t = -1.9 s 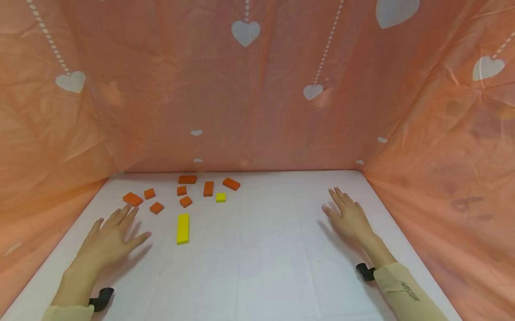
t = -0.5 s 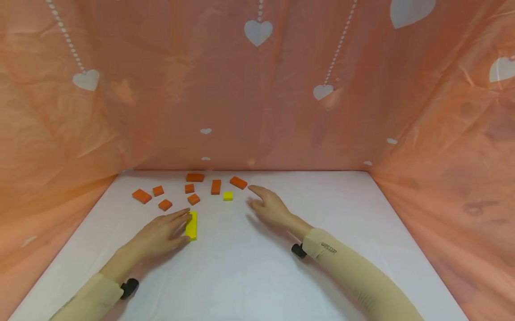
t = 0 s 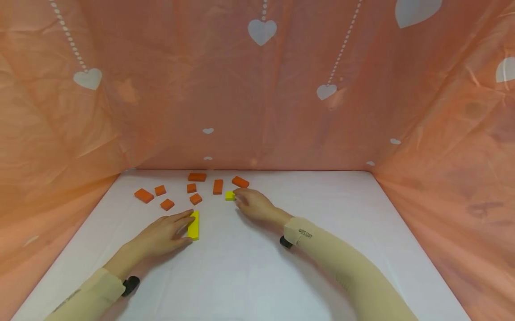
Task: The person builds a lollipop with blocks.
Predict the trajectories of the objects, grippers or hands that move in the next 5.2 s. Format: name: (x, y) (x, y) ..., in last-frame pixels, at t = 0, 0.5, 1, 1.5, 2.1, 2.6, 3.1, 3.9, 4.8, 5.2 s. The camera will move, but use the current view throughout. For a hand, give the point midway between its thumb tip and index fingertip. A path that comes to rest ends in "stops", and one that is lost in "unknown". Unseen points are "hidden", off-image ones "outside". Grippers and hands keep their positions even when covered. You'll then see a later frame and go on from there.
long yellow block: (194, 226) (194, 225) (194, 225) (200, 224) (235, 224) (263, 228) (266, 235) stops
small yellow square block: (230, 195) (230, 196) (230, 196) (232, 195) (250, 193) (265, 197) (269, 208) (266, 215) stops
left hand: (190, 230) (190, 230) (190, 231) (196, 229) (231, 229) (260, 234) (263, 240) stops
right hand: (232, 197) (230, 198) (229, 198) (231, 195) (249, 195) (266, 198) (268, 208) (265, 213) stops

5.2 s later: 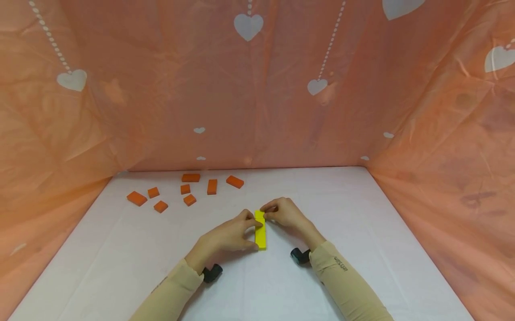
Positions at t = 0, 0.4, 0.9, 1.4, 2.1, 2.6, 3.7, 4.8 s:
orange rectangular block: (212, 186) (212, 186) (212, 186) (212, 186) (213, 186) (214, 185) (247, 196) (259, 206)
left hand: (257, 238) (257, 236) (231, 203) (214, 189) (212, 191) (210, 190) (242, 201) (254, 209)
right hand: (260, 214) (259, 213) (263, 206) (258, 223) (258, 231) (258, 231) (258, 231) (258, 224)

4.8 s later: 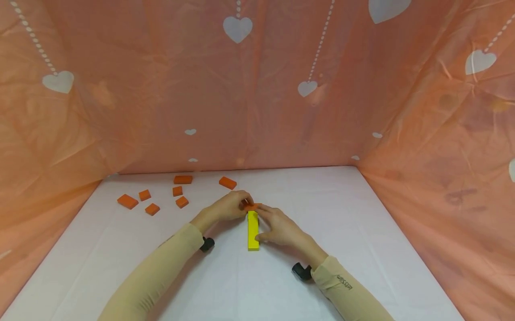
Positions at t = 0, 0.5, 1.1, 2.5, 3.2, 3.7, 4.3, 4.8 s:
small orange square block: (182, 202) (182, 202) (182, 202) (182, 202) (183, 202) (201, 194) (233, 193) (245, 196)
left hand: (246, 210) (246, 211) (246, 210) (188, 198) (183, 201) (201, 194) (231, 192) (243, 196)

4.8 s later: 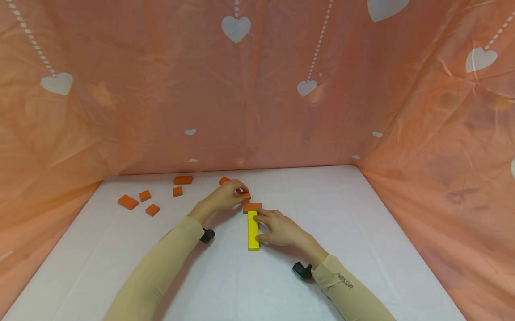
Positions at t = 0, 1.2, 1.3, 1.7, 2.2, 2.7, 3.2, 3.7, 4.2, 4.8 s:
small orange square block: (178, 191) (178, 191) (178, 191) (178, 191) (178, 191) (178, 191) (178, 191) (178, 191) (178, 190) (188, 187)
left hand: (243, 196) (245, 199) (245, 199) (245, 199) (245, 199) (235, 193) (198, 184) (179, 187) (178, 191) (187, 185)

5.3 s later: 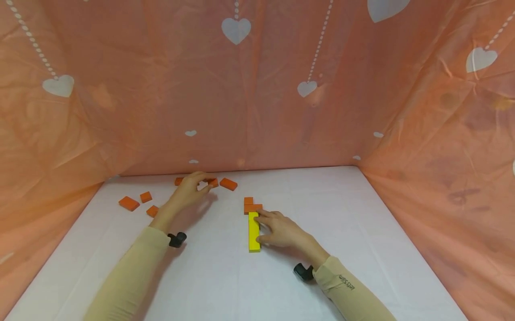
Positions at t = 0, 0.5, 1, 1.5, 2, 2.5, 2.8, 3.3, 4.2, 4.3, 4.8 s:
small orange square block: (213, 183) (239, 187) (254, 192) (259, 198) stops
left hand: (211, 184) (237, 187) (252, 193) (257, 197) (256, 201) (256, 201) (256, 201) (252, 196) (189, 181) (180, 182) (138, 191)

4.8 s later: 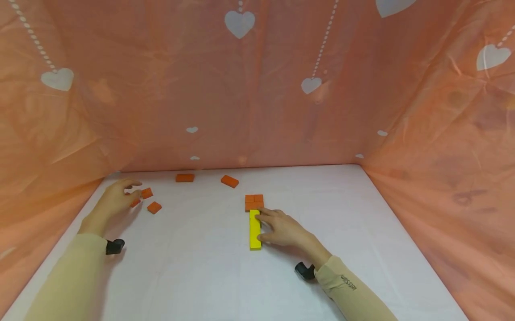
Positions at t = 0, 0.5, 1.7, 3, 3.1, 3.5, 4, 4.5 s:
orange rectangular block: (134, 202) (131, 200) (132, 199) (205, 182) (210, 182) (231, 189) (238, 197) (239, 196)
left hand: (138, 188) (128, 200) (131, 200) (200, 186) (206, 186) (228, 191) (235, 197) (237, 197)

